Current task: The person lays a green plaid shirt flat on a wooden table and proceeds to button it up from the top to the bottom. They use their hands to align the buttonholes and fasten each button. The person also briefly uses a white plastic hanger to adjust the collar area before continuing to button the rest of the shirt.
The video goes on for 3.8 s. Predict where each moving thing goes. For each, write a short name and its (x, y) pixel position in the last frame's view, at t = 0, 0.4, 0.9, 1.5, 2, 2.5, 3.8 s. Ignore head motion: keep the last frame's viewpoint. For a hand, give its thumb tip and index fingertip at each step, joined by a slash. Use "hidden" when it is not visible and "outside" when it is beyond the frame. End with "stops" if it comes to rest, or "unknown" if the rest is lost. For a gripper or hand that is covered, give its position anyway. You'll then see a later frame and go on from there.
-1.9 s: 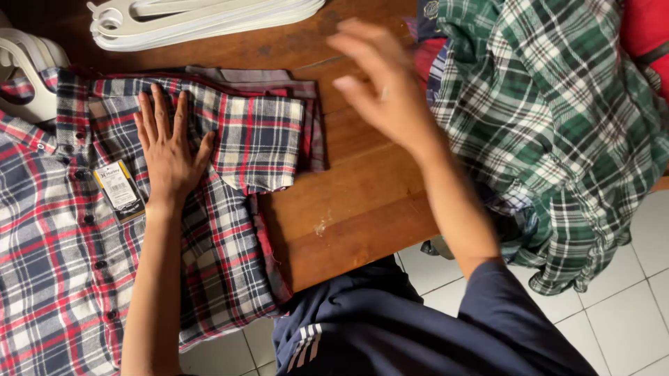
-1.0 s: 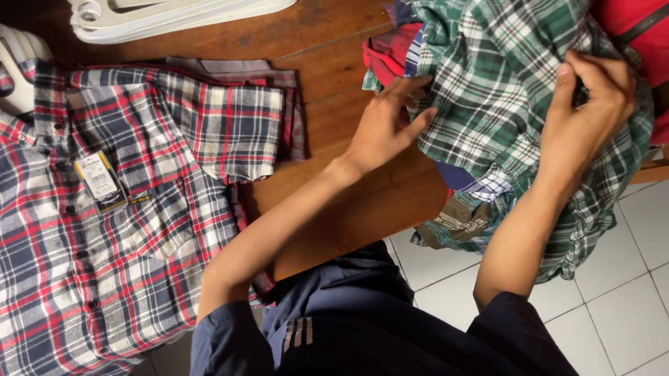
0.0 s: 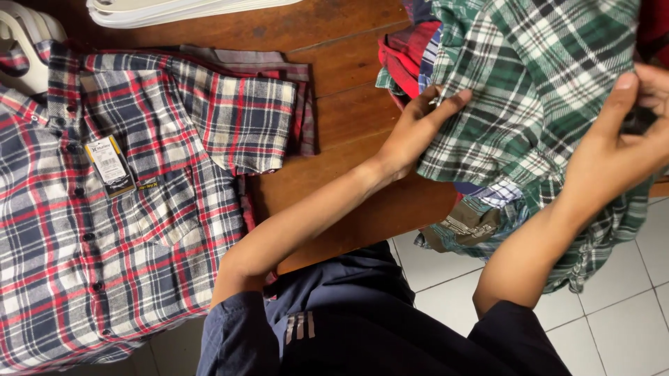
dark green, black and white plaid short-sleeved shirt: (544, 99) (527, 104) (379, 178) (297, 196) (280, 197) (259, 191) (260, 179)
left hand: (461, 98)/(464, 95) (478, 106)/(482, 105) (363, 110)/(361, 119) (256, 219)/(275, 203) (139, 169)/(132, 221) (101, 175)/(77, 161) (229, 107)/(202, 93)
right hand: (629, 80)/(637, 70) (463, 159)/(469, 154) (411, 159)/(429, 120) (366, 151)/(360, 135) (373, 128)/(367, 117) (338, 175)/(330, 155) (257, 90)/(266, 91)

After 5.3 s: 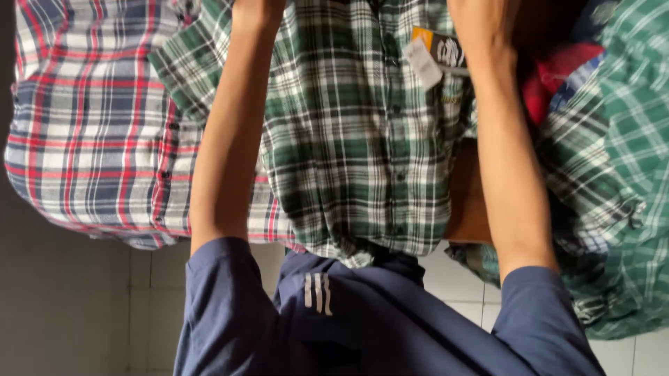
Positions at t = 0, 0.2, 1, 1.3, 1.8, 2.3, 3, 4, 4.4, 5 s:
dark green, black and white plaid short-sleeved shirt: (361, 115) (363, 142) (362, 144) (363, 158) (362, 170) (371, 152) (371, 140) stops
right hand: (463, 2)/outside (470, 97)/(483, 87) (469, 244)/(459, 218) (491, 272)/(490, 243) (503, 278)/(511, 262) (412, 76)/(410, 70) (393, 44)/(411, 15) (393, 42)/(394, 40) (394, 42)/(397, 39) (402, 25)/(404, 38)

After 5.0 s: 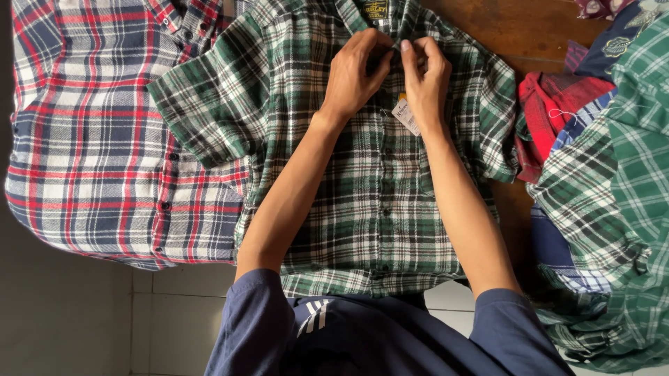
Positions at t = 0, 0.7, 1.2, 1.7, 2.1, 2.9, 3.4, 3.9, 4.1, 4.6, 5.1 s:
left hand: (388, 57)/(388, 43) (385, 47)/(386, 27) (388, 98)/(379, 90) (386, 103)/(380, 95) (384, 103)/(380, 97) (379, 103)/(376, 96) (379, 101)/(377, 97) (379, 103)/(375, 102) (380, 104)/(375, 101) (382, 105)/(378, 97) (385, 106)/(380, 96)
right hand: (402, 45)/(404, 58) (378, 73)/(397, 65) (398, 62)/(405, 69) (399, 95)/(401, 90) (392, 102)/(396, 94) stops

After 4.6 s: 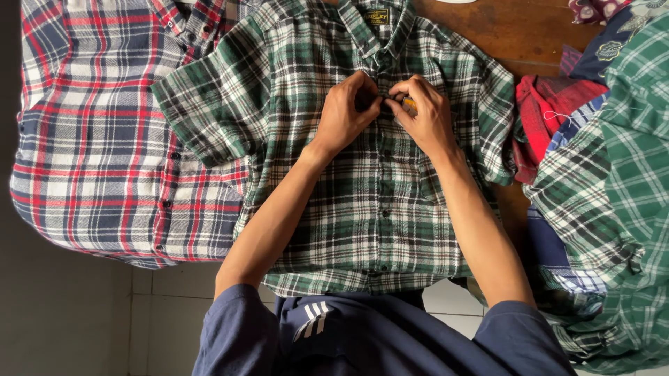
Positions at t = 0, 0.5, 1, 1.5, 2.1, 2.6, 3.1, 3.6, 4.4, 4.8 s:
left hand: (379, 103)/(375, 95) (381, 103)/(376, 94) (382, 111)/(383, 95) (396, 129)/(384, 123) (385, 159)/(374, 149) (385, 160)/(378, 150) (385, 156)/(382, 144) (388, 150)/(384, 143) (385, 147)/(378, 141) (384, 145)/(375, 143)
right hand: (386, 99)/(392, 93) (388, 98)/(393, 92) (399, 96)/(405, 91) (408, 93)/(412, 88) (409, 91)/(415, 88) (413, 109)/(416, 98) (396, 155)/(398, 138) (396, 148)/(399, 140) stops

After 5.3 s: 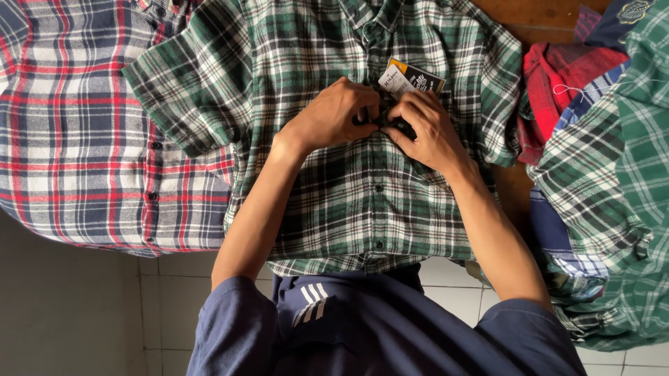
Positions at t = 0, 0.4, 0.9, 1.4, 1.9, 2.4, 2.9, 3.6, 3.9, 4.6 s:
dark green, black and white plaid short-sleeved shirt: (366, 132) (366, 131) (365, 131) (369, 129) (368, 128) (367, 128) (365, 128) (362, 133) (365, 133) (365, 146)
left hand: (371, 124)/(367, 124) (371, 126)/(366, 123) (372, 128)/(367, 125) (375, 129)/(368, 122) (379, 131)/(373, 116) (380, 128)/(375, 117) (381, 117)/(376, 110) (355, 90)/(343, 90) (380, 181)/(367, 173) (380, 206)/(366, 199)
right hand: (384, 127)/(391, 119) (385, 127)/(390, 120) (386, 126)/(389, 119) (386, 124)/(392, 116) (385, 125)/(393, 115) (384, 121)/(393, 112) (399, 113)/(405, 110) (402, 108)/(408, 102) (406, 106)/(412, 102) (415, 157)/(416, 158)

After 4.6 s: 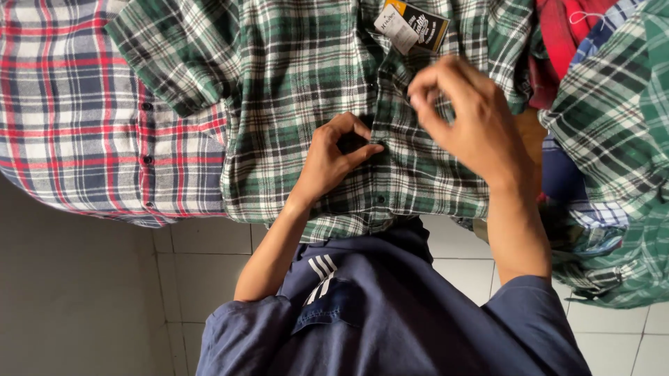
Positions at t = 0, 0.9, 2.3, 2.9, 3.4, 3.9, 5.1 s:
dark green, black and white plaid short-sleeved shirt: (363, 86) (368, 98) (363, 98) (365, 98) (365, 97) (366, 98) (349, 88)
left hand: (380, 151)/(365, 144) (384, 161)/(378, 151) (382, 156)/(376, 150) (385, 159)/(375, 156) (386, 161)/(379, 153) (391, 160)/(387, 151) unknown
right hand: (416, 93)/(416, 91) (390, 153)/(395, 151) (385, 156)/(389, 149) (387, 154)/(392, 148) (390, 152)/(396, 148) (397, 152)/(404, 148) outside

